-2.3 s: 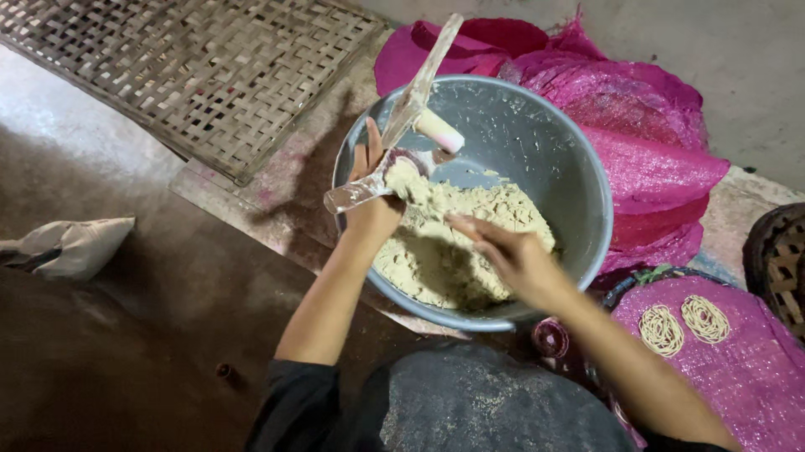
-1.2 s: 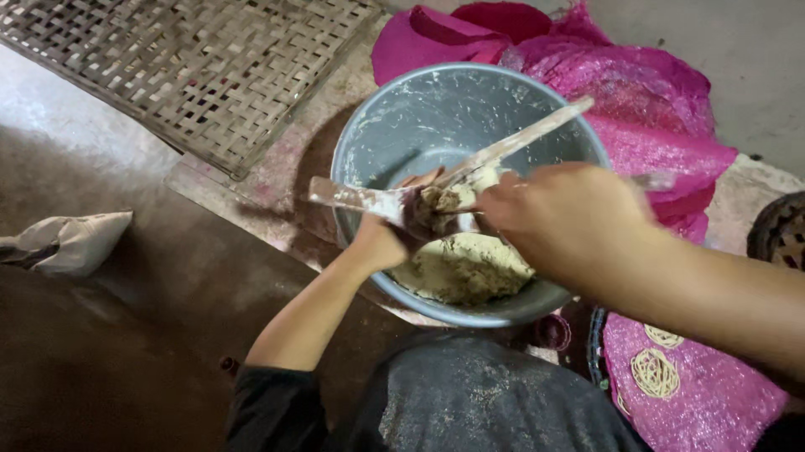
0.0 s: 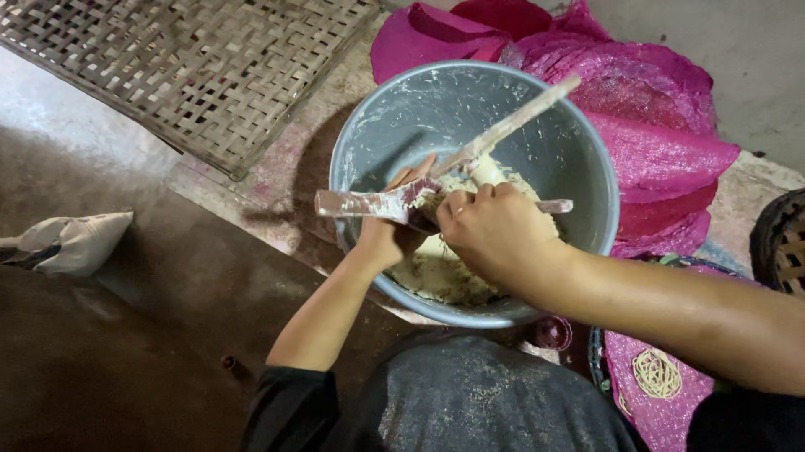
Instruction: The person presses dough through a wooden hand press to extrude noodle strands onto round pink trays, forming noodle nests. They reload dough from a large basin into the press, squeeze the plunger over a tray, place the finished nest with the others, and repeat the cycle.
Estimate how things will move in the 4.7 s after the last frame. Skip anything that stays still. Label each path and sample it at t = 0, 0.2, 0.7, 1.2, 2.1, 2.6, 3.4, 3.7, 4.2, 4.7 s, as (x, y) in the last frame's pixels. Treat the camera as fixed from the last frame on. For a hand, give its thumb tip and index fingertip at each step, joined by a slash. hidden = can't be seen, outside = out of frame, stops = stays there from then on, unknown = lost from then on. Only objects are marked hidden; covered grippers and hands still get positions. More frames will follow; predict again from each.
wooden noodle press: (421, 201) (379, 175) (399, 166) (385, 157) (534, 271) outside outside outside (736, 415) (752, 420)
brown wooden dough stick: (516, 206) (549, 192) (471, 181) (438, 225) stops
left hand: (437, 218)/(433, 151) (407, 191)/(388, 141) (410, 175)/(399, 145) (400, 193)/(403, 173) (522, 302)/(533, 245) (569, 392)/(545, 333) (687, 325)/(756, 336) (743, 376)/(804, 361) (664, 288)/(696, 294) (666, 280)/(698, 290)
right hand: (468, 222)/(461, 208) (517, 197)/(505, 185) (481, 206)/(474, 185) (469, 193)/(472, 137) (603, 352)/(592, 227) outside outside outside outside outside

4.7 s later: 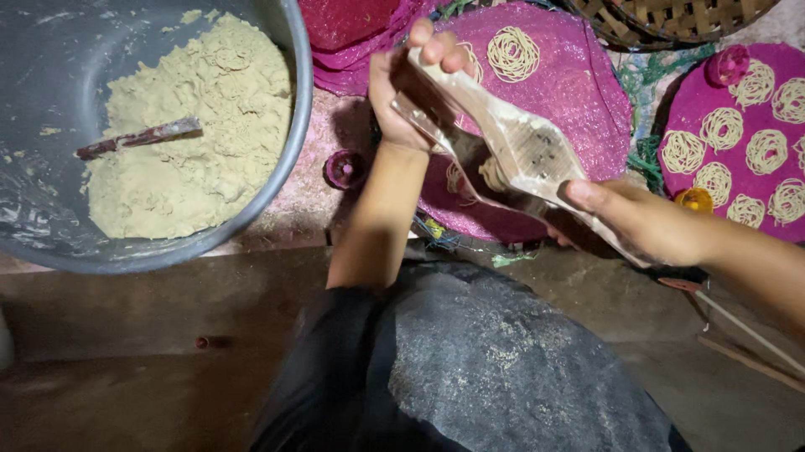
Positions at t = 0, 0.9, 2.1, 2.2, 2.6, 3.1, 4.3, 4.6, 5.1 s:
wooden noodle press: (522, 157) (563, 108) (566, 61) (553, 69) (576, 52) (604, 33) (585, 164) (609, 159) (607, 146)
left hand: (381, 54)/(416, 46) (439, 151)/(441, 110) outside outside outside (476, 67)/(480, 36) (460, 29)/(499, 64) (485, 35)/(523, 64) (509, 115)/(531, 136)
right hand: (573, 182)/(573, 223) (606, 152)/(582, 176) (608, 97)/(604, 133) (596, 104)/(592, 150) (618, 86)/(613, 121) (642, 76)/(613, 106) (633, 195)/(609, 216) (656, 187)/(644, 210) (655, 181)/(637, 203)

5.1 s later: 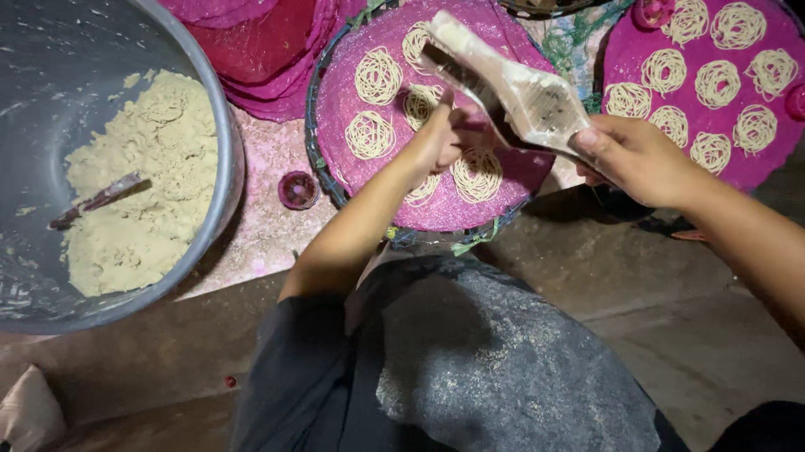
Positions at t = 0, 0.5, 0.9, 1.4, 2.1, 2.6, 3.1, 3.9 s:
wooden noodle press: (535, 110) (523, 106) (516, 42) (528, 29) (564, 5) outside outside outside
left hand: (445, 101)/(475, 116) (396, 22)/(458, 15) outside/(422, 16) outside/(423, 16) (465, 43)/(480, 56) outside outside outside
right hand: (584, 134)/(580, 160) (597, 133)/(568, 185) (567, 100)/(570, 142) (574, 88)/(578, 129) (597, 54)/(602, 88) (582, 40)/(569, 94) (569, 4)/(578, 44) outside/(578, 21)

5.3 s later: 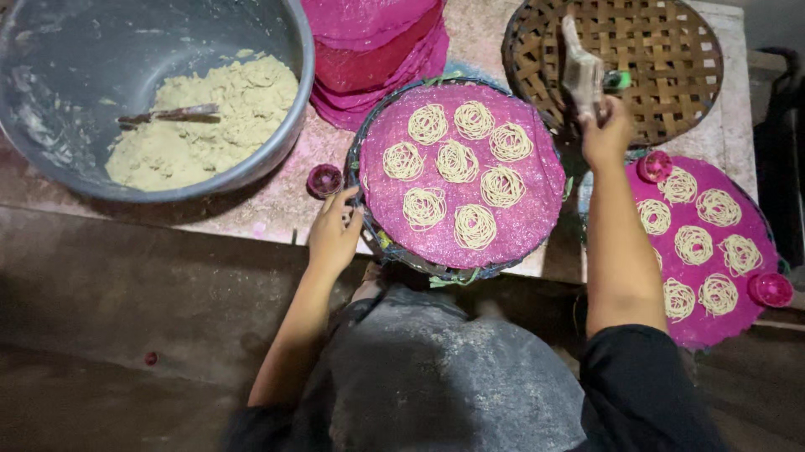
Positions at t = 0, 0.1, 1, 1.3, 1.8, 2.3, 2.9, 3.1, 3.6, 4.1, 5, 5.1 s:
wooden noodle press: (584, 78) (577, 76) (576, 77) (576, 77) (576, 77) (576, 77) (576, 77) (576, 77) (576, 77) (551, 72) (586, 75) (586, 75)
round woven bamboo tray: (625, 69) (625, 69) (625, 69) (635, 53) outside (793, 168) (700, 257) (694, 253) stops
left hand: (360, 210)/(355, 188) (360, 206)/(348, 181) (349, 195)/(340, 166) (305, 221)/(293, 194) (357, 185)/(351, 157) (537, 183)/(551, 157) (639, 208)/(613, 191) (637, 211)/(615, 202) (396, 154)/(401, 133) (337, 212)/(333, 188) (369, 157)/(359, 150) (367, 161)/(359, 154)
right hand: (578, 98)/(600, 74) (578, 109)/(596, 86) (635, 114)/(634, 113) (668, 122)/(661, 133) (770, 3)/outside (799, 266)/outside (730, 331)/(778, 340) (719, 329)/(757, 332) (597, 207)/(603, 193) (536, 89)/(556, 84) (552, 198)/(568, 193) (548, 200)/(567, 194)

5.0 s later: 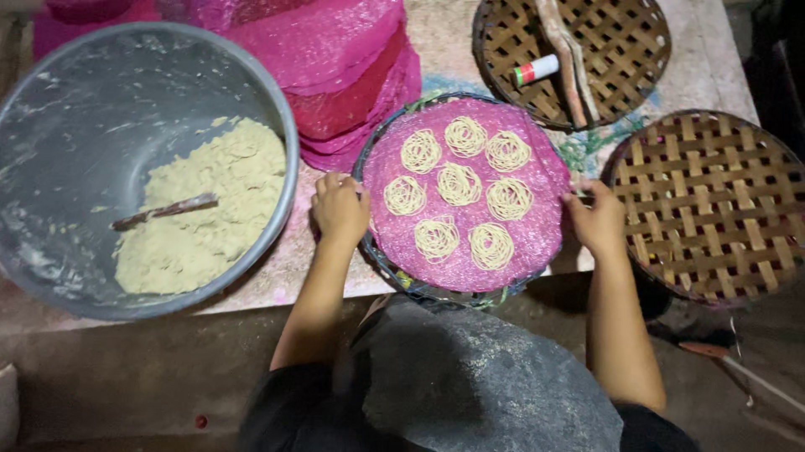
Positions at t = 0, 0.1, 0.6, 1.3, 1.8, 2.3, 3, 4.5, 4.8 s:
wooden noodle press: (563, 56) (563, 56) (563, 56) (563, 56) (563, 56) (563, 56) (563, 54) (628, 256) (640, 227)
round pink mesh sheet: (463, 192) (463, 194) (461, 192) (462, 192) (635, 192) (725, 213) stops
round pink mesh sheet: (321, 44) (321, 44) (321, 44) (321, 44) (321, 44) (321, 44) (321, 44) outside outside
left hand: (368, 192)/(356, 187) (367, 196)/(357, 190) (369, 198)/(355, 191) (366, 191)/(360, 189) (552, 138)/(544, 131) (656, 149)/(643, 145) (355, 247)/(347, 233) outside (423, 11)/outside
right hand: (561, 189)/(575, 180) (556, 192)/(574, 181) (553, 184)/(565, 176) (543, 178)/(554, 175) (746, 198)/(753, 200) outside (559, 106)/(584, 82) (577, 311)/(605, 301) (590, 286)/(618, 275)

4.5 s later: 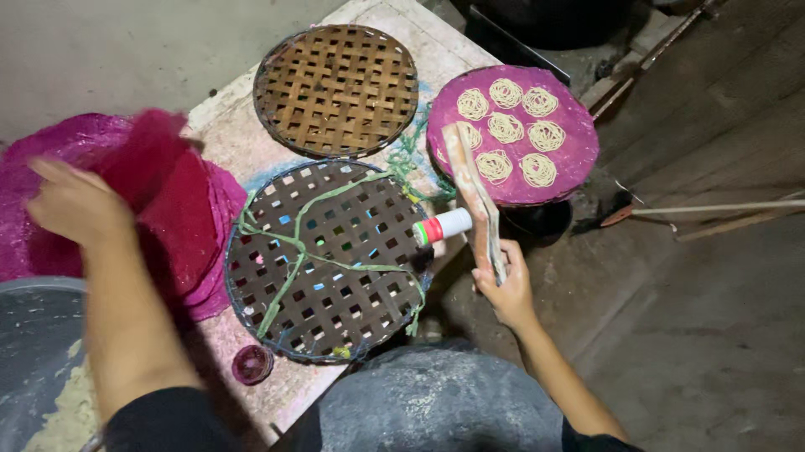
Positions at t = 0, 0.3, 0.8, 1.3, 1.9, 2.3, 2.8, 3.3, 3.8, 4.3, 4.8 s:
wooden noodle press: (475, 207) (465, 183) (477, 150) (336, 312) outside (88, 447) outside outside outside outside outside
brown wooden dough stick: outside outside outside outside outside outside outside outside outside (32, 433) outside
round pink mesh sheet: (132, 157) (192, 101) (321, 228) (322, 239) stops
left hand: (60, 157)/(32, 151) (170, 151)/(152, 107) (356, 292)/(360, 275) (364, 334)/(332, 301) outside outside outside outside outside outside outside
right hand: (475, 271)/(487, 249) (467, 248)/(479, 225) (483, 219)/(491, 194) (395, 300)/(368, 267) outside/(208, 429) (2, 395)/outside outside outside (125, 436)/(83, 427) (66, 416)/(79, 399) outside

